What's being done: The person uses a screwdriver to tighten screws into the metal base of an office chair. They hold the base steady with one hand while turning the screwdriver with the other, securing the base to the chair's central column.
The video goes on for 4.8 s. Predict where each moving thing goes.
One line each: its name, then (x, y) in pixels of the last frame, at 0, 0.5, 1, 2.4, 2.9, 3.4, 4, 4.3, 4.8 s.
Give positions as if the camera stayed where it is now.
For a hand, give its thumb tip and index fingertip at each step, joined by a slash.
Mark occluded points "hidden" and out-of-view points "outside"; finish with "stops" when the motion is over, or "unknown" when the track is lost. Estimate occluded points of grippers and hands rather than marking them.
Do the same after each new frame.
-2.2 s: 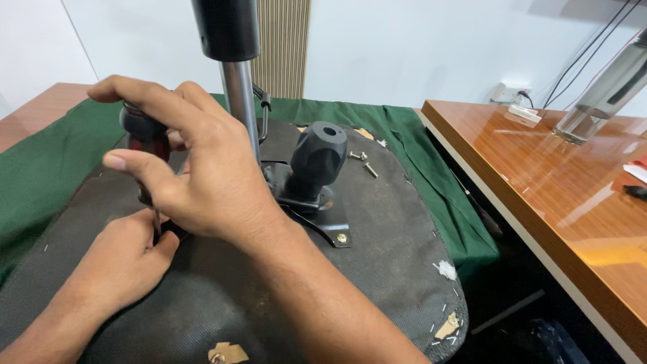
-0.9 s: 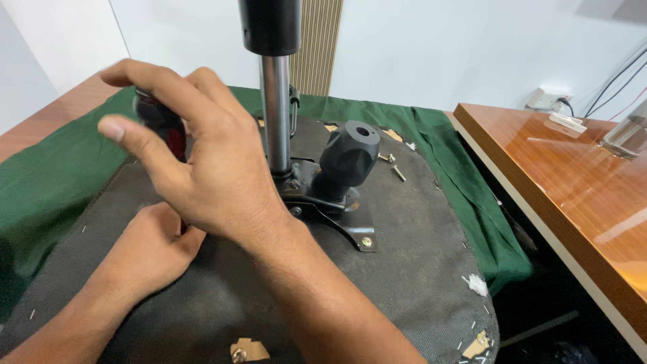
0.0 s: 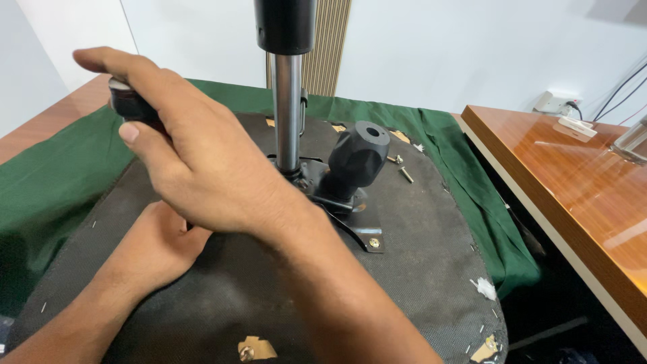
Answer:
red and black screwdriver: (147, 119) (160, 148) (162, 149) (173, 136) (176, 137) (168, 151) (170, 142) (173, 144) (169, 137)
left hand: (211, 218)/(211, 215) (213, 216)/(218, 199) (212, 220)/(200, 222) (211, 220)/(205, 216) (207, 223)/(204, 217) (209, 221)/(206, 214) (203, 221)/(210, 209) (206, 223)/(206, 214) (208, 221)/(202, 218)
right hand: (119, 146)/(90, 79) (107, 148)/(107, 95) (136, 147)/(105, 77) (164, 130)/(135, 63) (126, 134)/(132, 79) (157, 142)/(111, 66) (156, 120)/(128, 52) (136, 131)/(120, 68) (165, 136)/(132, 55)

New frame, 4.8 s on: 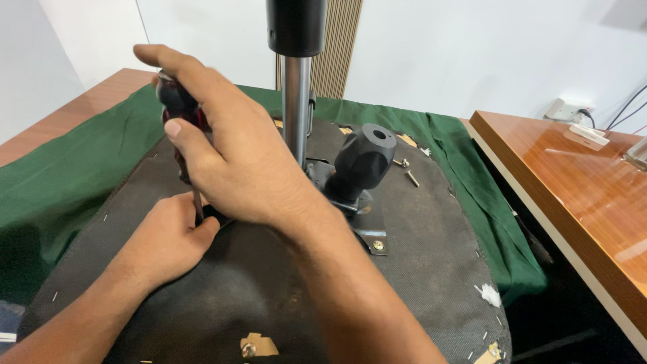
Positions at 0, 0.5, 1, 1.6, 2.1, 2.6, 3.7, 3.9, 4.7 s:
red and black screwdriver: (186, 136) (195, 140) (181, 152) (197, 127) (209, 143) (357, 152) (459, 242) (466, 244) (477, 266)
office chair seat with metal base and column: (306, 210) (306, 210) (306, 210) (306, 210) (306, 210) (306, 210) (274, 210) (269, 208) (268, 205)
left hand: (217, 220)/(211, 217) (215, 223)/(208, 219) (213, 223)/(213, 216) (214, 223)/(198, 229) (227, 226)/(208, 206) (239, 237)/(230, 175) (136, 229)/(106, 195) (100, 223)/(60, 203) (101, 223)/(89, 252)
right hand: (182, 135)/(154, 56) (150, 136)/(160, 75) (185, 157)/(146, 81) (163, 126)/(162, 63) (181, 139)/(189, 75) (390, 93)/(400, 73) (424, 194)/(441, 193) (431, 195)/(444, 198) (431, 218)/(443, 223)

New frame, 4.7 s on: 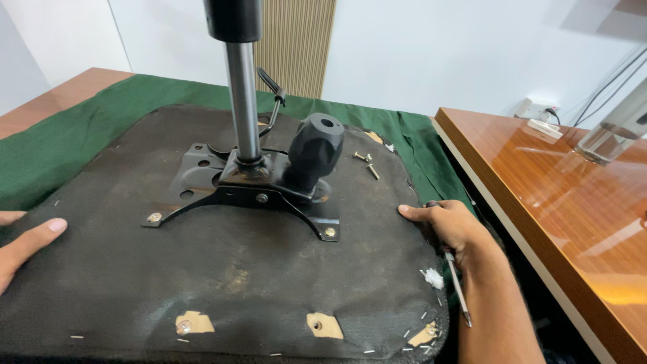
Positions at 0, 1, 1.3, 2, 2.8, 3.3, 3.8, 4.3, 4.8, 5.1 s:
red and black screwdriver: (448, 255) (434, 282) (435, 288) (431, 251) (425, 203) (423, 206) (428, 222) (428, 238) (429, 229) (420, 226)
office chair seat with metal base and column: (245, 204) (231, 199) (228, 199) (225, 200) (219, 205) (216, 200) (219, 196) (213, 199) (231, 203) (231, 203)
left hand: (69, 229)/(56, 260) (79, 181)/(68, 191) (88, 164)/(80, 167) (170, 145)/(160, 136) (63, 262)/(70, 285) (42, 252)/(56, 262) (47, 238)/(65, 255) (43, 212)/(54, 233) (118, 171)/(101, 162) (272, 154)/(265, 149)
right hand: (403, 211)/(417, 216) (387, 235)/(408, 232) (384, 244)/(409, 238) (396, 196)/(409, 198) (390, 159)/(392, 167) (389, 176)/(394, 177) (399, 188)/(403, 189) (392, 199)/(399, 202) (379, 211)/(384, 202) (382, 203)/(382, 199)

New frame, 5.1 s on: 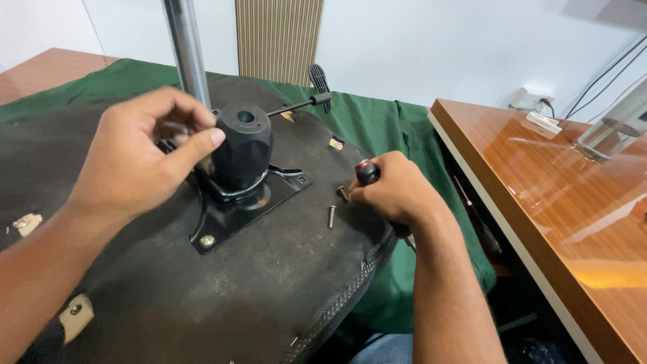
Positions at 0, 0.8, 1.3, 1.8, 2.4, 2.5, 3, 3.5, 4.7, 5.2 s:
red and black screwdriver: (396, 222) (345, 191) (349, 191) (353, 185) (361, 92) (350, 101) (347, 106) (344, 103) (344, 105) (348, 100)
left hand: (221, 136)/(216, 130) (317, 217)/(291, 146) (312, 202)/(300, 141) (305, 181)/(301, 171) (308, 181)/(304, 151) (308, 180)/(303, 150) (306, 179)/(304, 152) (308, 179)/(310, 167) (309, 172)/(320, 152) (310, 172)/(321, 162)
right hand: (357, 196)/(358, 192) (311, 172)/(311, 178) (311, 174)/(317, 179) (315, 155)/(321, 165) (369, 48)/(373, 39) (356, 59)/(362, 45) (349, 67)/(353, 52) (348, 66)/(356, 25) (351, 76)/(363, 20) (359, 80)/(374, 16)

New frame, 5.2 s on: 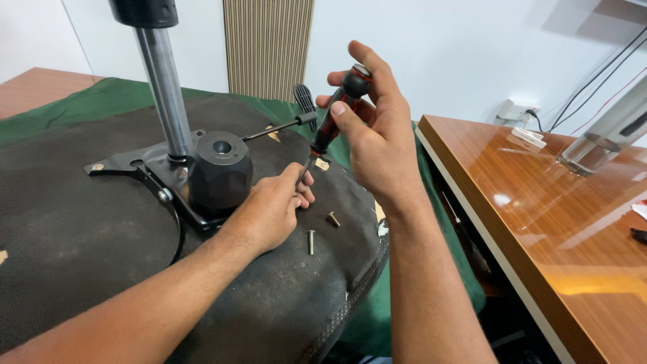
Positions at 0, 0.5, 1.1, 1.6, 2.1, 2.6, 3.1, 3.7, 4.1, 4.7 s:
red and black screwdriver: (330, 127) (333, 129) (324, 126) (325, 129) (326, 128) (334, 131) (338, 130) (342, 135) (342, 130) (337, 129)
right hand: (339, 107)/(352, 46) (338, 114)/(356, 52) (333, 112)/(345, 44) (326, 102)/(342, 40) (321, 98)/(337, 52) (331, 106)/(348, 62) (341, 100)/(355, 51) (347, 110)/(359, 66) (356, 108)/(365, 61) (340, 113)/(350, 60)

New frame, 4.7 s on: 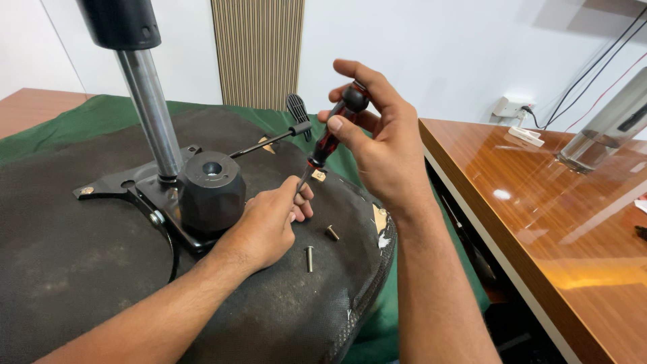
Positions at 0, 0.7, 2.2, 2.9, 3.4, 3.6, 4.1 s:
right hand: (330, 125)/(337, 71) (327, 122)/(336, 78) (329, 128)/(334, 71) (328, 124)/(336, 72) (339, 113)/(348, 59) (324, 116)/(339, 74) (324, 114)/(335, 70)

